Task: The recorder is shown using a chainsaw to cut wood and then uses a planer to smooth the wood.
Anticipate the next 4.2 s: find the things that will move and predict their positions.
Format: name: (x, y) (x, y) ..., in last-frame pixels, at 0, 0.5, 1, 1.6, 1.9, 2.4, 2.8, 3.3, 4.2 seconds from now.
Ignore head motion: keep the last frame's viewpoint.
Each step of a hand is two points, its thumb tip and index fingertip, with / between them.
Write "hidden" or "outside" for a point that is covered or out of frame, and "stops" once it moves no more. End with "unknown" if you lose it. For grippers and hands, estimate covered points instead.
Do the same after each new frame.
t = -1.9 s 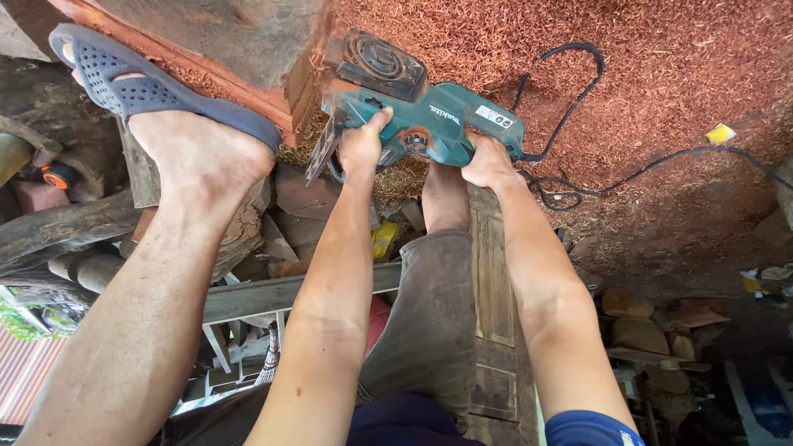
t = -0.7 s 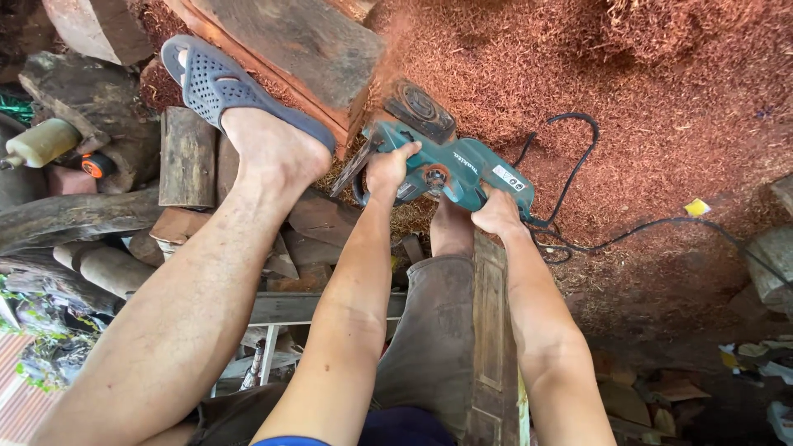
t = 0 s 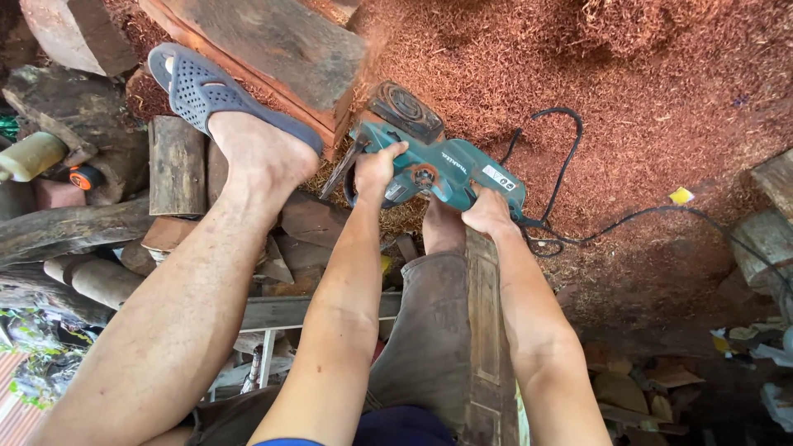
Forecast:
teal Makita electric chainsaw: (424, 157) (423, 163) (424, 164) (426, 160) (429, 159) (447, 179) (453, 175) (459, 173) (439, 182)
left hand: (405, 147)/(390, 157) (406, 151)/(390, 162) (401, 158)/(387, 160) (403, 154)/(395, 158) (402, 151)/(393, 151) (422, 162)/(408, 169) (427, 158)/(406, 167) (427, 158)/(408, 160) (414, 168)/(397, 181)
right hand: (474, 215)/(471, 187) (471, 216)/(468, 193) (475, 217)/(466, 192) (475, 213)/(468, 187) (472, 214)/(470, 184) (478, 230)/(489, 211) (482, 228)/(500, 200) (485, 229)/(500, 200) (476, 236)/(487, 217)

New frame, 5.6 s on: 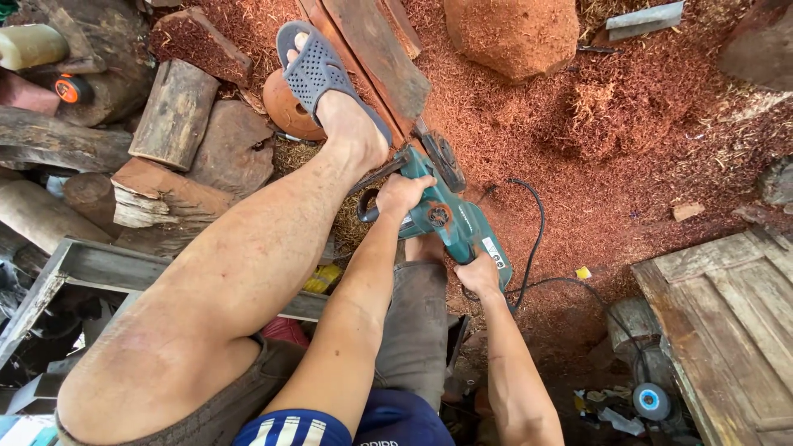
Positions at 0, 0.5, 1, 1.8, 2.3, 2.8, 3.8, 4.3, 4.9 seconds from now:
teal Makita electric chainsaw: (442, 202) (443, 202) (444, 202) (444, 203) (444, 204) (441, 195) (431, 201) (418, 189) (424, 180)
left hand: (435, 181)/(408, 188) (435, 181)/(409, 188) (435, 182)/(409, 189) (434, 183)/(411, 190) (436, 182)/(408, 186) (429, 180)/(412, 181) (419, 184)/(396, 185) (402, 168)/(386, 186) (410, 162)/(399, 171)
right hand: (458, 268)/(468, 250) (460, 271)/(468, 253) (460, 273)/(469, 254) (462, 273)/(468, 259) (459, 275)/(472, 256) (470, 268)/(479, 260) (455, 272)/(465, 261) (444, 250)/(449, 232) (450, 243)/(450, 221)

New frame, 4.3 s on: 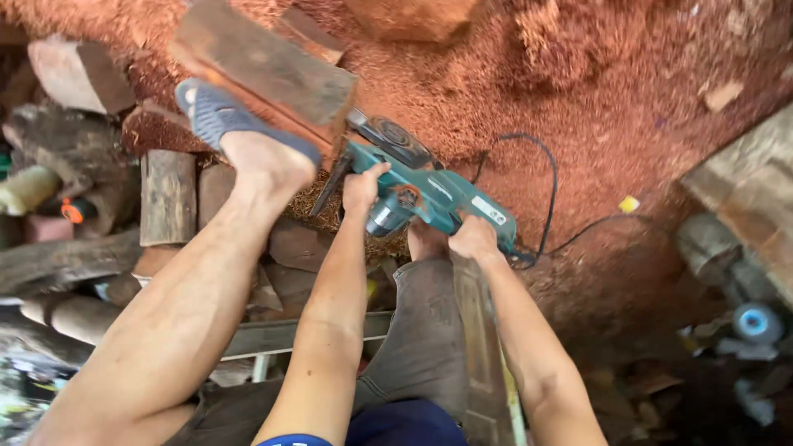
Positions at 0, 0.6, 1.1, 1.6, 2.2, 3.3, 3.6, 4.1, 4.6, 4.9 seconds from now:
left hand: (387, 165)/(379, 188) (391, 157)/(385, 169) (392, 156)/(387, 170) (392, 158)/(386, 171) (386, 158)/(380, 169) (388, 159)/(375, 163) stops
right hand: (456, 236)/(459, 215) (460, 228)/(456, 204) (459, 231)/(458, 216) (460, 236)/(456, 223) (458, 232)/(451, 208) (456, 226)/(447, 200) (455, 228)/(445, 200) (453, 226)/(446, 197) (454, 226)/(444, 200) (450, 227)/(441, 208)

